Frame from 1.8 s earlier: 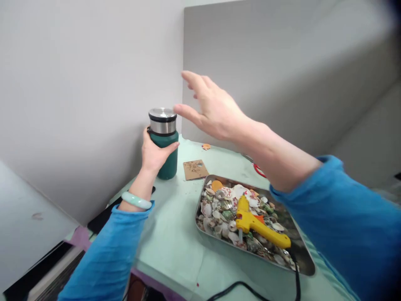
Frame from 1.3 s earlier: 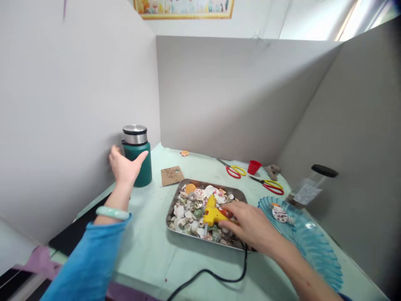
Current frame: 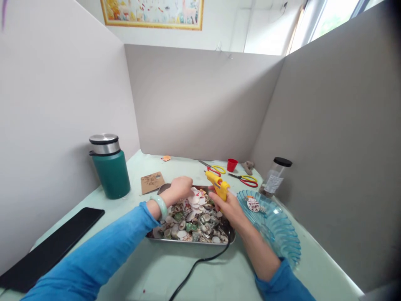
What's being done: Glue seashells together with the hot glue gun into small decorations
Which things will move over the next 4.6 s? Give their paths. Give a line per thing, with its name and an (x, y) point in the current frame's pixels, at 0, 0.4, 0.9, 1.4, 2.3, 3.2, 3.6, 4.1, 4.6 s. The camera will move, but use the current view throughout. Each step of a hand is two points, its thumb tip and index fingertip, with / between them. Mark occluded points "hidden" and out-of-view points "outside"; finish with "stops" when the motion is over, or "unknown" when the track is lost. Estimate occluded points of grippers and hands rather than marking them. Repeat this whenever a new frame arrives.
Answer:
yellow hot glue gun: (219, 184) (218, 185) (213, 179) (214, 182) (214, 182) (209, 189) stops
white shell decoration with red mark: (197, 197) (188, 195) (193, 188) (198, 197) (191, 189) (188, 187) stops
left hand: (193, 194)/(191, 190) (187, 189)/(188, 189) (191, 184)/(188, 185) (198, 190)/(198, 191) (190, 187)/(191, 190) (186, 185)/(187, 187) (187, 184)/(190, 187) stops
right hand: (211, 193)/(209, 190) (211, 194)/(209, 190) (206, 187)/(204, 185) (204, 192)/(206, 187) (208, 192)/(206, 189) (204, 196)/(202, 196) stops

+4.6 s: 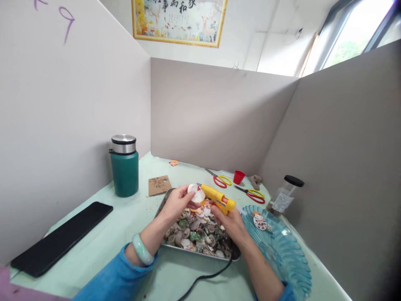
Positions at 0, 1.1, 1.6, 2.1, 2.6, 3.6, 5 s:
left hand: (199, 192)/(199, 191) (197, 191)/(198, 187) (191, 186)/(195, 185) (189, 184)/(194, 186) (190, 184)/(195, 187) (197, 191)/(199, 191) (201, 194)/(201, 192)

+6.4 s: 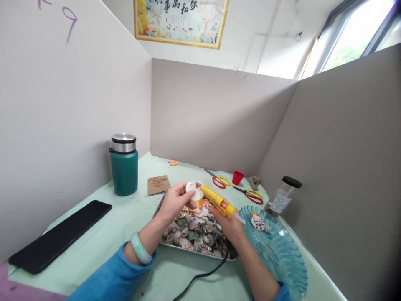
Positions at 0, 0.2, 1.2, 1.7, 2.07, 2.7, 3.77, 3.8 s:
left hand: (197, 191)/(197, 188) (197, 192)/(197, 187) (198, 192)/(198, 190) (188, 185)/(192, 183) (190, 186)/(194, 187) (190, 187)/(195, 188) (195, 190)/(198, 193) (195, 191)/(199, 192)

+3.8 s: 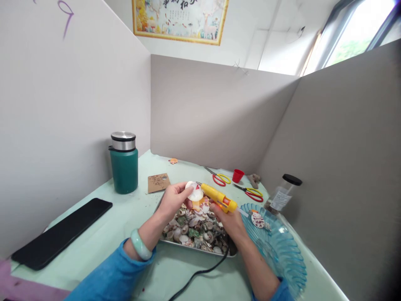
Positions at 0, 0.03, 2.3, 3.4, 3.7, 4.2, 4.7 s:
yellow hot glue gun: (220, 198) (220, 198) (206, 219) stops
white shell decoration with red mark: (195, 191) (195, 191) (179, 178) (180, 178) (195, 189) (199, 194) (200, 197)
small grey shell piece: hidden hidden hidden (195, 187) (204, 184) (205, 189) hidden
left hand: (195, 188)/(198, 190) (195, 188)/(199, 190) (178, 178)/(180, 177) (181, 178)/(179, 176) (197, 191)/(198, 185) (201, 193)/(202, 190) (202, 193)/(202, 192)
right hand: (211, 203)/(210, 202) (212, 203)/(210, 202) (194, 245)/(177, 247) (201, 191)/(201, 193) (210, 190)/(210, 190) (209, 191)/(209, 193) (210, 192)/(209, 195)

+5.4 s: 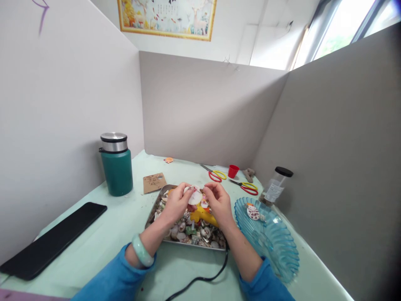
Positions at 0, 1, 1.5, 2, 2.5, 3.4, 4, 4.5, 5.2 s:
yellow hot glue gun: (203, 216) (203, 216) (203, 216) (203, 216) (203, 216) (203, 216) (202, 213) (215, 182) (209, 193)
white shell decoration with red mark: (195, 196) (195, 198) (193, 196) (194, 199) (195, 201) (198, 199) (186, 186) (180, 181) (184, 185)
left hand: (195, 188)/(195, 191) (197, 190)/(196, 195) (193, 186)/(194, 191) (196, 191)/(193, 184) (196, 191)/(196, 194) (200, 195)/(199, 187) (187, 181)/(189, 186) (180, 178)/(182, 183) (182, 180)/(184, 186)
right hand: (205, 189)/(205, 189) (203, 193)/(206, 200) (204, 191)/(203, 196) (201, 194)/(203, 200) (202, 194)/(202, 198) (206, 192)/(207, 199) (204, 197)/(208, 203) (217, 189)/(214, 193) (203, 205)/(200, 200)

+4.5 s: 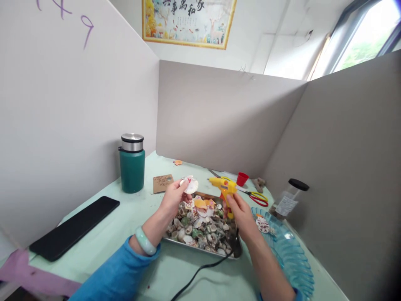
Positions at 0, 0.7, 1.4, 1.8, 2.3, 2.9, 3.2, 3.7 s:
yellow hot glue gun: (226, 188) (219, 198) (218, 200) stops
white shell decoration with red mark: (190, 184) (194, 188) (195, 190) (196, 193) stops
left hand: (191, 181)/(192, 186) (193, 183)/(194, 189) (194, 185)/(194, 194) (198, 186)/(198, 195) stops
right hand: (227, 195)/(224, 199) (212, 210)/(209, 204) (212, 211)/(208, 205) stops

